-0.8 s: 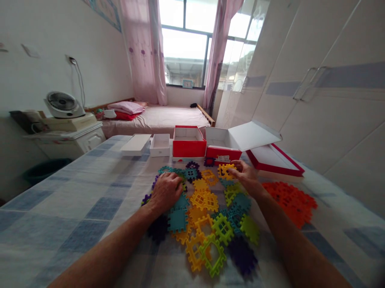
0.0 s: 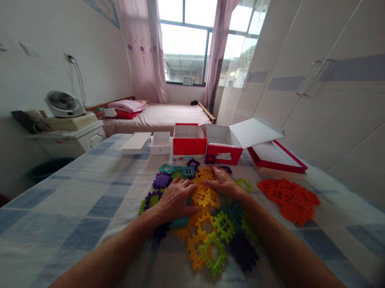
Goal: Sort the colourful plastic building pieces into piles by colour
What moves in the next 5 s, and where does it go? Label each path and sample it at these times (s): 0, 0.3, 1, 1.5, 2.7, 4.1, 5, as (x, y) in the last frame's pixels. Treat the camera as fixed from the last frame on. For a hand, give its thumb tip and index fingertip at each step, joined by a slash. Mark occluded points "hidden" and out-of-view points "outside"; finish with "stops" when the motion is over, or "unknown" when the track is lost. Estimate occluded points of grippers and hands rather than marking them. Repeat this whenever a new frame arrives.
bunch of yellow building pieces: (205, 176) (207, 174) (202, 184) (200, 185) (202, 179) (338, 178) (348, 205)
left hand: (198, 210)/(200, 189) (199, 208)/(199, 191) (196, 204)/(195, 182) (196, 203)/(196, 179) (193, 189)/(192, 166) (191, 183)/(193, 173) (191, 183)/(193, 175)
right hand: (204, 181)/(207, 168) (208, 178)/(210, 169) (205, 189)/(204, 177) (202, 192)/(199, 175) (202, 186)/(199, 176) (323, 184)/(327, 178) unknown

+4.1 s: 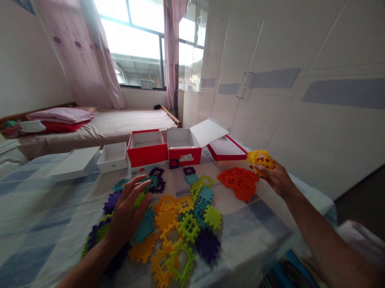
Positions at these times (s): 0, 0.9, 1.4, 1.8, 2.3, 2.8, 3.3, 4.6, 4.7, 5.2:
bunch of yellow building pieces: (260, 159) (270, 177) (275, 186) stops
small stack of yellow building pieces: (170, 210) (170, 210) (170, 210) (170, 210) (165, 211) (182, 192) (184, 202) (259, 171) (269, 173) (265, 177)
left hand: (149, 196)/(151, 184) (150, 196)/(152, 185) (150, 196)/(153, 186) (151, 197)/(156, 190) (150, 197)/(155, 191) (150, 198)/(155, 192) (158, 207)/(161, 203) (150, 199)/(156, 196) stops

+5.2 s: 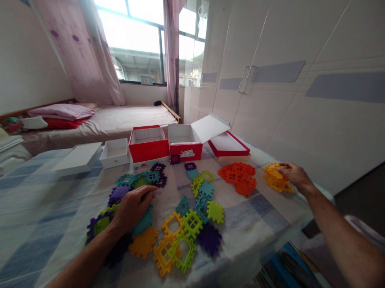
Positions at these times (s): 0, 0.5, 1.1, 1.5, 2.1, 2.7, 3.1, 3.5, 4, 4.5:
bunch of yellow frame pieces: (167, 245) (167, 245) (166, 244) (169, 209) (173, 217) (172, 199) (170, 200) (149, 244) (141, 245) (263, 160)
left hand: (152, 193)/(157, 190) (150, 192)/(157, 188) (139, 183)/(146, 177) (140, 183)/(146, 177) stops

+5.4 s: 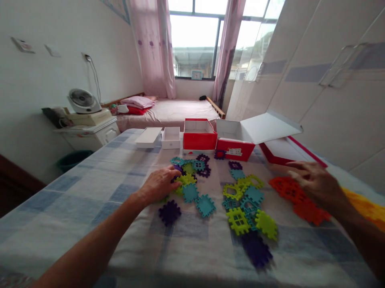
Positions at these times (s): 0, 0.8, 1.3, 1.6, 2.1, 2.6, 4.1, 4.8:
bunch of lime green building pieces: (185, 181) (183, 185) (181, 185) (181, 185) (183, 180) (173, 187) (174, 194) (171, 199)
left hand: (180, 182)/(182, 177) (170, 165)/(174, 163) (171, 165)/(176, 163) (171, 164)/(176, 162) (170, 161)/(174, 160) (167, 157)/(172, 159) stops
right hand: (289, 171)/(285, 167) (181, 193)/(188, 176) (183, 194)/(187, 179) (183, 192)/(186, 181) (183, 181)/(184, 179) (173, 185)/(177, 179) (170, 195)/(171, 186) (167, 203)/(166, 188)

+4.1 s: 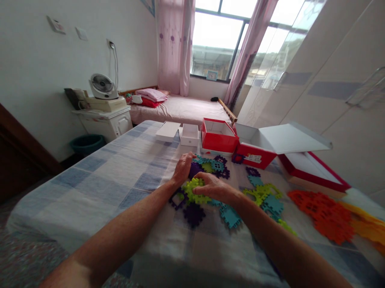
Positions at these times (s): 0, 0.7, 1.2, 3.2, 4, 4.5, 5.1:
bunch of lime green building pieces: (196, 190) (194, 195) (197, 193) outside outside stops
solid lime green square piece: (288, 228) (288, 228) (288, 228) (288, 228) (350, 241) (368, 266) (368, 266)
solid dark purple square piece: (274, 260) (274, 260) (274, 260) (274, 260) (277, 251) (263, 232) hidden
left hand: (189, 152)/(196, 157) (189, 152)/(195, 157) (188, 151)/(195, 157) (190, 152)/(192, 158) (293, 287)/(290, 281) (273, 266)/(271, 268) (233, 208)/(239, 210)
right hand: (194, 191)/(192, 183) (191, 198)/(189, 184) (195, 195)/(193, 182) (318, 249)/(326, 235) (339, 247)/(342, 236) (358, 264)/(355, 259) (282, 214)/(280, 202)

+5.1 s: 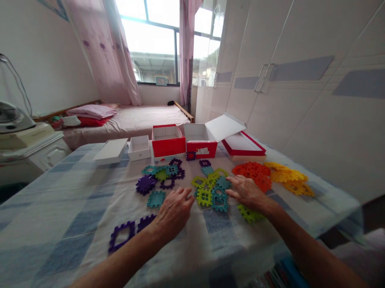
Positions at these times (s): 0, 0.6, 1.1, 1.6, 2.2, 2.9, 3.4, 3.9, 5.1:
lime green window piece: (204, 197) (197, 197) (192, 197) (173, 174) (171, 173) (187, 182) (208, 208) (244, 186) hidden
bunch of lime green frame pieces: (216, 176) (212, 176) (209, 176) (199, 172) (184, 174) (197, 181) (220, 208) (245, 185) (233, 196)
left hand: (187, 205)/(193, 204) (195, 205)/(199, 200) (193, 203)/(195, 190) (176, 175)/(172, 167) (171, 172)/(168, 168) (190, 188)/(186, 173) (213, 228)/(211, 196) (229, 227)/(231, 212) (214, 225)/(224, 210)
right hand: (227, 191)/(226, 181) (209, 183)/(216, 172) (207, 184)/(211, 171) (197, 178)/(197, 175) (187, 180)/(186, 177) (196, 184)/(195, 186) (215, 210)/(211, 211) (250, 190)/(248, 186) (262, 191)/(261, 192)

